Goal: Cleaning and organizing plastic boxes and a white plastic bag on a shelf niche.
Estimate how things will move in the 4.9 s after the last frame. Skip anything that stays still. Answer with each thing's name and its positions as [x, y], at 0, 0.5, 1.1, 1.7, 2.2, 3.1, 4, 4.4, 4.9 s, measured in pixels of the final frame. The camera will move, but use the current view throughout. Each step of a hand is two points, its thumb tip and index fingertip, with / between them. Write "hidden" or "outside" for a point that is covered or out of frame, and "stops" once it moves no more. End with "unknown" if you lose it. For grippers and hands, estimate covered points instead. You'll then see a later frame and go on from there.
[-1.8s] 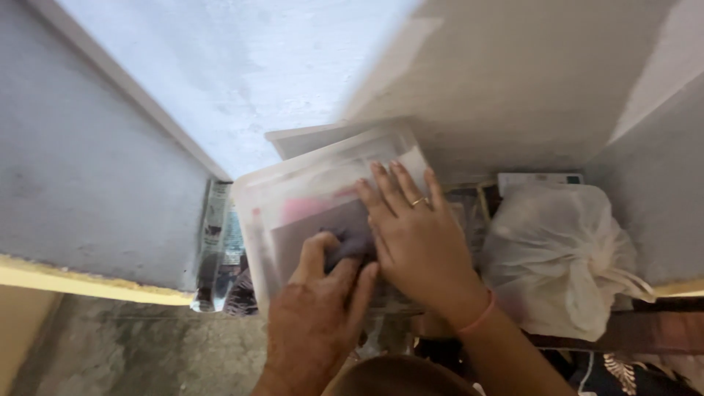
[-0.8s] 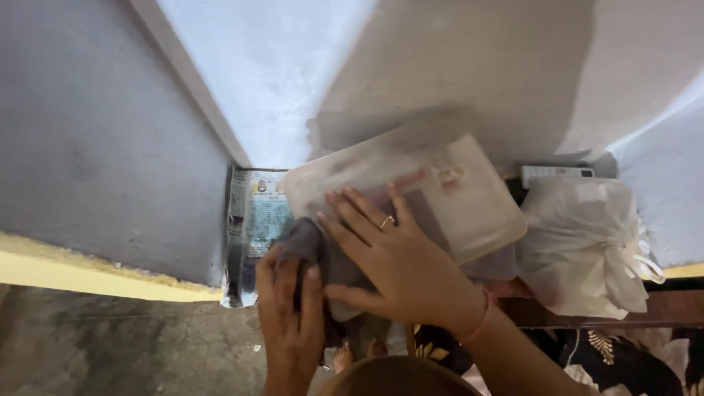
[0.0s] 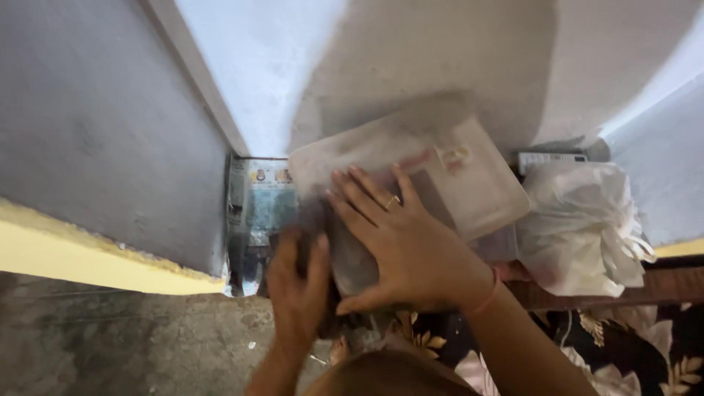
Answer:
clear plastic box with lid: [407, 198] [411, 191] [408, 192] [404, 194] [397, 191] [418, 180] [372, 186] [370, 189] [376, 181]
dark grey cloth: [313, 259] [306, 254] [302, 242] [296, 236] [307, 279] [325, 268] [376, 283] [395, 273] [371, 251]
left hand: [324, 248]/[298, 228] [319, 256]/[300, 217] [301, 203]/[282, 179] [294, 186]/[261, 171] [306, 265]/[291, 236] [343, 271]/[312, 235] [387, 300]/[369, 272] [400, 301]/[381, 261] [381, 275]/[354, 239]
right hand: [336, 311]/[337, 190] [333, 305]/[340, 184] [332, 299]/[340, 184] [329, 300]/[335, 176] [335, 297]/[318, 190] [384, 221]/[393, 156] [402, 207]/[382, 182] [415, 201]/[390, 174] [413, 204]/[397, 173]

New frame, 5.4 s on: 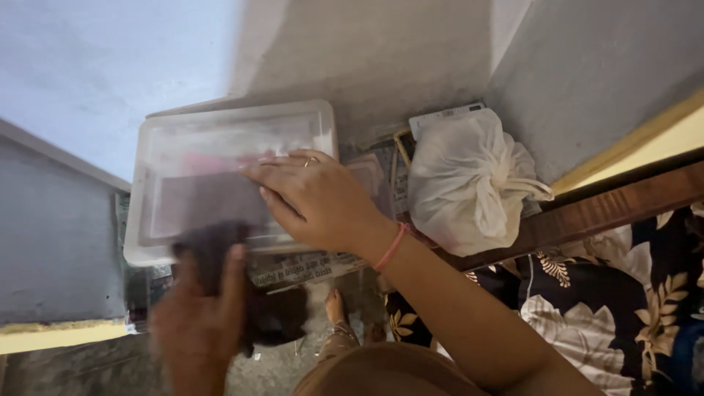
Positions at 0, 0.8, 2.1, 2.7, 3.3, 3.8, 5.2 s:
clear plastic box with lid: [234, 181] [226, 188] [233, 190] [233, 194] [229, 190] [245, 195] [220, 193]
dark grey cloth: [242, 286] [291, 254] [205, 260] [220, 274] [256, 276] [217, 242] [247, 263]
left hand: [237, 255]/[198, 250] [319, 252]/[294, 249] [210, 162]/[186, 185] [232, 166]/[213, 195] [269, 188]/[243, 229] [181, 126]/[162, 128] [232, 179]/[227, 144]
right hand: [268, 196]/[245, 169] [271, 176]/[242, 162] [268, 192]/[241, 174] [271, 190]/[246, 144] [275, 179]/[265, 110] [282, 190]/[270, 118] [247, 181]/[246, 125]

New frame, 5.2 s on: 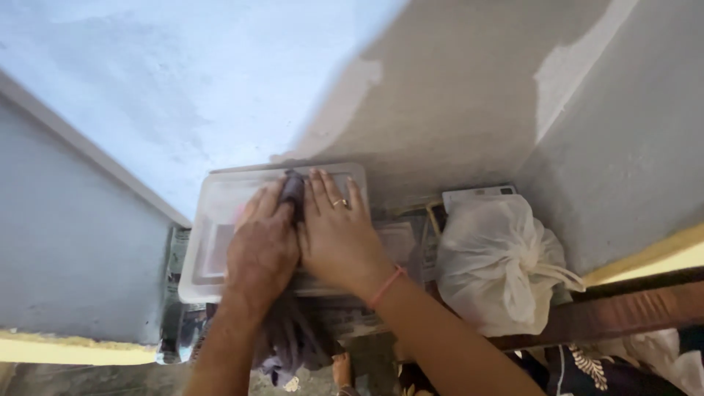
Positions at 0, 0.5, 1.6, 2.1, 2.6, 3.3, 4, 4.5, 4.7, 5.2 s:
clear plastic box with lid: [277, 231] [272, 251] [268, 251] [298, 260] [279, 223] hidden hidden hidden hidden hidden
dark grey cloth: [284, 297] [198, 321] [223, 338] [185, 344] [118, 319] hidden [68, 86] [56, 99] outside outside
left hand: [289, 222]/[291, 193] [166, 302]/[151, 270] [186, 306]/[173, 286] [183, 356]/[164, 331] unknown
right hand: [301, 225]/[310, 180] [310, 247]/[301, 236] [336, 312]/[359, 220] [372, 338]/[393, 268] outside/[546, 311] unknown

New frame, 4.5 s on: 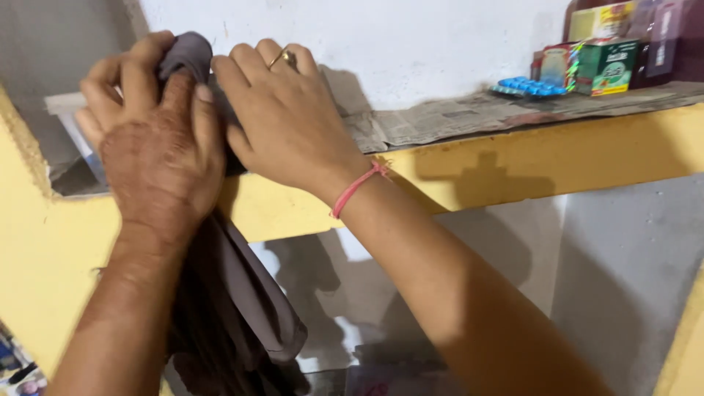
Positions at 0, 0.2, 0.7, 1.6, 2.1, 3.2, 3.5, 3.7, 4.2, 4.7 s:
clear plastic box with lid: [187, 132] [195, 128] [196, 127] [215, 128] [221, 120] [221, 120] [221, 120] [221, 120] [210, 133] [212, 134]
dark grey cloth: [220, 253] [177, 253] [182, 257] [211, 262] [202, 289] [228, 307] [232, 308] [230, 291] [212, 226] [191, 225]
left hand: [191, 94]/[176, 77] [104, 105]/[103, 103] [113, 104]/[118, 94] [165, 153]/[161, 136] [165, 177]/[161, 167] [180, 220]/[162, 201] [210, 184]/[204, 155] [168, 172]/[167, 147] [154, 92]/[137, 99] [162, 79]/[160, 105]
right hand: [226, 115]/[224, 74] [229, 109]/[234, 77] [235, 98]/[230, 73] [247, 102]/[233, 72] [239, 183]/[247, 177] [254, 180]/[241, 164] [259, 161]/[253, 152] [264, 150]/[256, 143] [239, 107]/[256, 84] [249, 110]/[256, 83]

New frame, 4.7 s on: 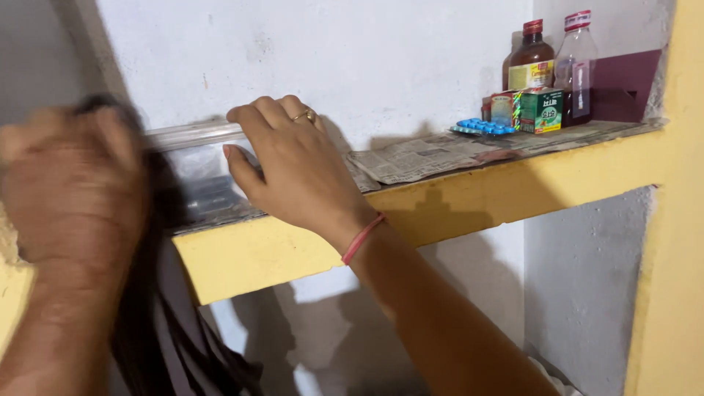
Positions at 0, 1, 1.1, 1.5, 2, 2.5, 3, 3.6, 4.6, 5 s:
clear plastic box with lid: [187, 176] [156, 173] [151, 173] [119, 181] [181, 187] [173, 163] [177, 159] [185, 165] [211, 167] [191, 162]
dark grey cloth: [160, 280] [147, 280] [144, 280] [199, 250] [320, 230] [342, 204] [344, 206] [312, 242] [230, 242] [189, 239]
left hand: [130, 118]/[125, 145] [100, 132]/[85, 137] [93, 130]/[82, 136] [68, 36]/[98, 40] [143, 86]/[100, 41] [136, 79]/[69, 12] [148, 74]/[88, 4] [67, 38]/outside [177, 145]/[171, 89] [89, 162]/[75, 90]
right hand: [231, 149]/[238, 121] [179, 145]/[230, 121] [175, 145]/[222, 127] [113, 113]/[124, 36] [197, 77]/[209, 78] [223, 81]/[241, 87] [242, 78]/[236, 75] [194, 77]/[207, 91] [204, 97]/[236, 99] [194, 144]/[242, 114]

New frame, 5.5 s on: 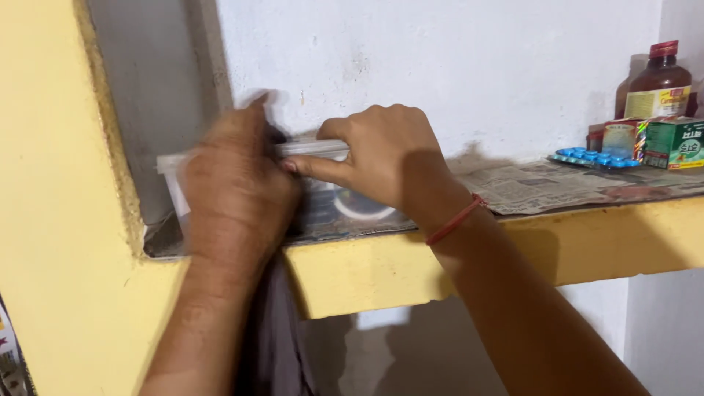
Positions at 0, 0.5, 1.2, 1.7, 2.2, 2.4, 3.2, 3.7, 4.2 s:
clear plastic box with lid: [295, 192] [301, 193] [297, 189] [306, 204] hidden hidden hidden hidden hidden
dark grey cloth: [273, 297] [289, 286] [284, 268] [306, 297] outside outside outside outside outside
left hand: [253, 141]/[258, 94] [282, 160]/[273, 149] [264, 190]/[246, 155] [280, 220]/[261, 193] [272, 356]/[255, 343] outside outside outside outside
right hand: [301, 172]/[333, 149] [316, 142]/[333, 146] [336, 109]/[341, 144] [335, 146]/[336, 167] outside/[365, 362] outside outside outside outside

